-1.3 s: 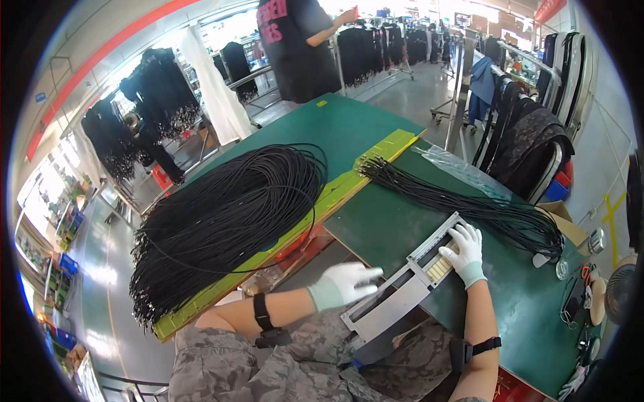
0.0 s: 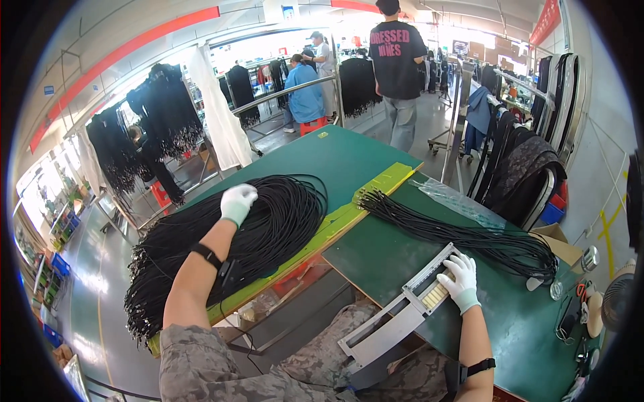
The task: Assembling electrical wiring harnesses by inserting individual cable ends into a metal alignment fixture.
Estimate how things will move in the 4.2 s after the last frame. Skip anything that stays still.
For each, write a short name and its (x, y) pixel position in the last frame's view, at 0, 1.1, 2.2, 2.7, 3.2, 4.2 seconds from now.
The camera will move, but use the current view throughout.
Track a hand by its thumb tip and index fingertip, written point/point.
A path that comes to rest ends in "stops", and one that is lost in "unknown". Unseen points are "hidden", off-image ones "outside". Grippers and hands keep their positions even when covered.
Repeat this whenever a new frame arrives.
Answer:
left hand: (255, 196)/(255, 194) (289, 231)/(267, 207) (289, 229)/(268, 209) unknown

